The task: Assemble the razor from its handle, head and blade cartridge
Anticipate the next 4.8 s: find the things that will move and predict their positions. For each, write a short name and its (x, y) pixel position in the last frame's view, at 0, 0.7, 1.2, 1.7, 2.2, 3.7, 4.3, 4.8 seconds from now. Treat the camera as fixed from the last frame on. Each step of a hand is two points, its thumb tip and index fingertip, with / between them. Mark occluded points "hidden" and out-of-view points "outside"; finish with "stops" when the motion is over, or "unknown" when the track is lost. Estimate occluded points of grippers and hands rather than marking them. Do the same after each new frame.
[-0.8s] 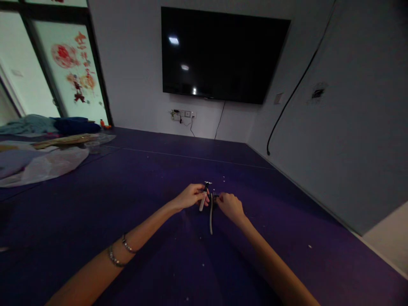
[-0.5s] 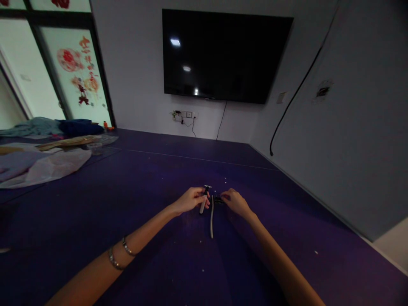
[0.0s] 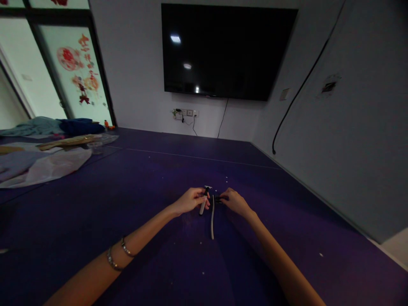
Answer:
black razor blade cartridge: hidden hidden (217, 188) (215, 184) (213, 184) (213, 186) (213, 185) (212, 181)
left hand: (210, 198)/(210, 198) (210, 198)/(209, 198) (210, 199)/(210, 199) (213, 203)/(207, 200) (216, 203)/(206, 200) (217, 205)/(206, 203) (218, 204)/(207, 203) (212, 195)/(208, 195)
right hand: (222, 199)/(219, 199) (223, 196)/(221, 197) (224, 188)/(219, 187) (221, 186)/(217, 182) (219, 186)/(215, 177) (220, 188)/(215, 179) (221, 188)/(218, 185) (220, 184)/(217, 175)

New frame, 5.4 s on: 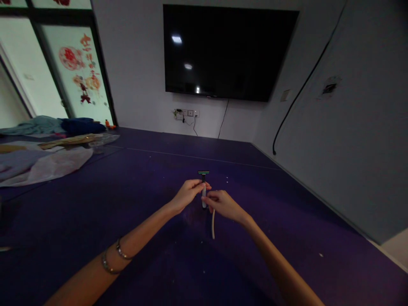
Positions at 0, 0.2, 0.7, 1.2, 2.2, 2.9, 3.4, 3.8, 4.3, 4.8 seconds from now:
short black and silver razor handle: (204, 191) (202, 192) (205, 207) (203, 210) stops
black razor blade cartridge: (203, 173) (202, 172) (209, 197) (207, 196) (206, 195) (206, 195) hidden hidden hidden hidden
dark razor blade cartridge: hidden hidden (192, 194) (192, 194) (193, 195) (204, 193) (212, 197) (222, 192) (221, 196) (221, 197)
left hand: (206, 184)/(211, 185) (204, 183)/(207, 189) (197, 180)/(199, 187) (197, 181)/(198, 186) (190, 194)/(192, 193) (203, 192)/(204, 195) (209, 201)/(210, 202) (210, 196)/(212, 191) (217, 201)/(220, 191) (219, 203)/(221, 196)
right hand: (204, 198)/(208, 208) (203, 197)/(208, 209) (207, 207)/(210, 216) (205, 209)/(210, 217) (228, 201)/(229, 203) (222, 194)/(218, 189) (217, 197)/(213, 198) (226, 193)/(223, 193) (226, 196)/(223, 196) (225, 196)/(222, 197)

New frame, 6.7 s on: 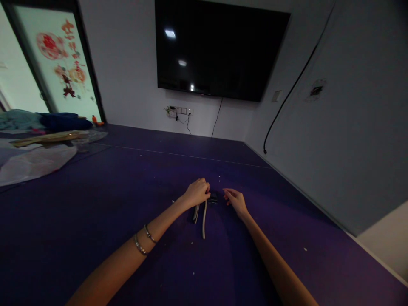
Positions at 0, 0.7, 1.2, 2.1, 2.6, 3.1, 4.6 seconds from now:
short black and silver razor handle: (196, 212) (197, 207) (204, 201) (267, 217) stops
long curved gray razor handle: (204, 218) (204, 218) (204, 218) (206, 215) (206, 214) (220, 213) (279, 222)
black razor blade cartridge: hidden (198, 195) (204, 185) (257, 202) (257, 202) hidden (257, 203)
left hand: (209, 195)/(208, 193) (200, 213)/(195, 213) (204, 206)/(200, 208) (210, 214)/(202, 215) (207, 213)/(202, 215) (218, 211)/(214, 213) (210, 201)/(211, 190)
right hand: (225, 191)/(222, 191) (227, 191)/(223, 191) (213, 195)/(212, 195) (263, 211)/(265, 216) (264, 213)/(260, 210) (234, 202)/(233, 198) (271, 211)/(271, 214)

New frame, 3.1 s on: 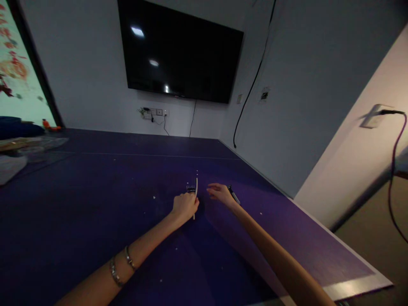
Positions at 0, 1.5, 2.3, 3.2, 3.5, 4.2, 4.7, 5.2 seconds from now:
long curved gray razor handle: (196, 198) (243, 198) (239, 199) stops
bunch of spare blade cartridges: (191, 190) (191, 190) (192, 187) (229, 194) (250, 192) (246, 194) stops
left hand: (196, 199)/(192, 201) (189, 193)/(190, 183) (191, 191)/(193, 182) (210, 201)/(211, 185) (185, 197)/(185, 187) (179, 198)/(179, 191) (179, 198)/(179, 191) (157, 192)/(156, 187)
right hand: (209, 189)/(208, 187) (239, 193)/(240, 195) (238, 189)/(238, 190) (232, 200)/(226, 183) (254, 196)/(247, 183) (252, 198)/(244, 186) (247, 190)/(241, 181) (212, 197)/(208, 188)

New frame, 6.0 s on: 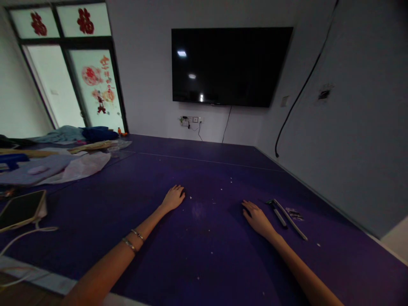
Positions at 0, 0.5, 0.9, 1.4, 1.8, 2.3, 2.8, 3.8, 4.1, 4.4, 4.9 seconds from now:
short black and silver razor handle: (279, 215) (279, 215) (279, 215) (279, 215) (279, 215) (277, 210) (273, 206) (228, 196) (209, 193) stops
long curved gray razor handle: (290, 220) (290, 220) (290, 220) (290, 220) (290, 220) (290, 220) (290, 220) (290, 220) (290, 220) (286, 209) (287, 214)
black razor blade cartridge: (270, 203) (270, 203) (270, 203) (270, 203) (270, 203) (268, 201) (266, 196) (226, 186) (209, 185) (207, 187) (206, 187)
right hand: (244, 210)/(240, 204) (244, 210)/(240, 204) (244, 210)/(241, 204) (244, 209)/(241, 202) (281, 206)/(277, 203) (281, 219)/(280, 221) (275, 215)/(274, 218) (238, 203)/(240, 208) (264, 204)/(264, 211) (281, 209)/(285, 217) (288, 219)/(294, 225)

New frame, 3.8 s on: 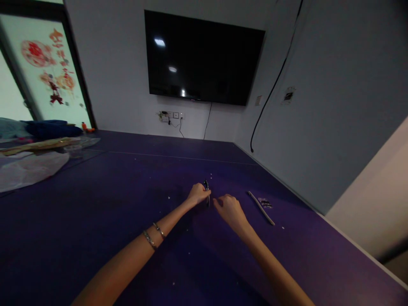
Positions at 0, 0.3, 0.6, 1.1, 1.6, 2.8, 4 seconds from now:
short black and silver razor handle: (207, 193) (188, 192) (185, 195) stops
long curved gray razor handle: (261, 208) (261, 208) (256, 202) (258, 205) (229, 198) (195, 197) (195, 198)
black razor blade cartridge: (206, 184) (189, 184) stops
left hand: (209, 191)/(205, 198) (190, 192)/(187, 195) (188, 194)/(185, 195) (188, 194)/(183, 198) (187, 195)/(184, 198) (189, 196)/(186, 197) (181, 189)/(179, 195)
right hand: (216, 199)/(218, 204) (240, 198)/(240, 205) (255, 201)/(258, 207) (260, 208)/(265, 214) (228, 199)/(231, 206) (194, 197)/(197, 198) (272, 206)/(262, 197)

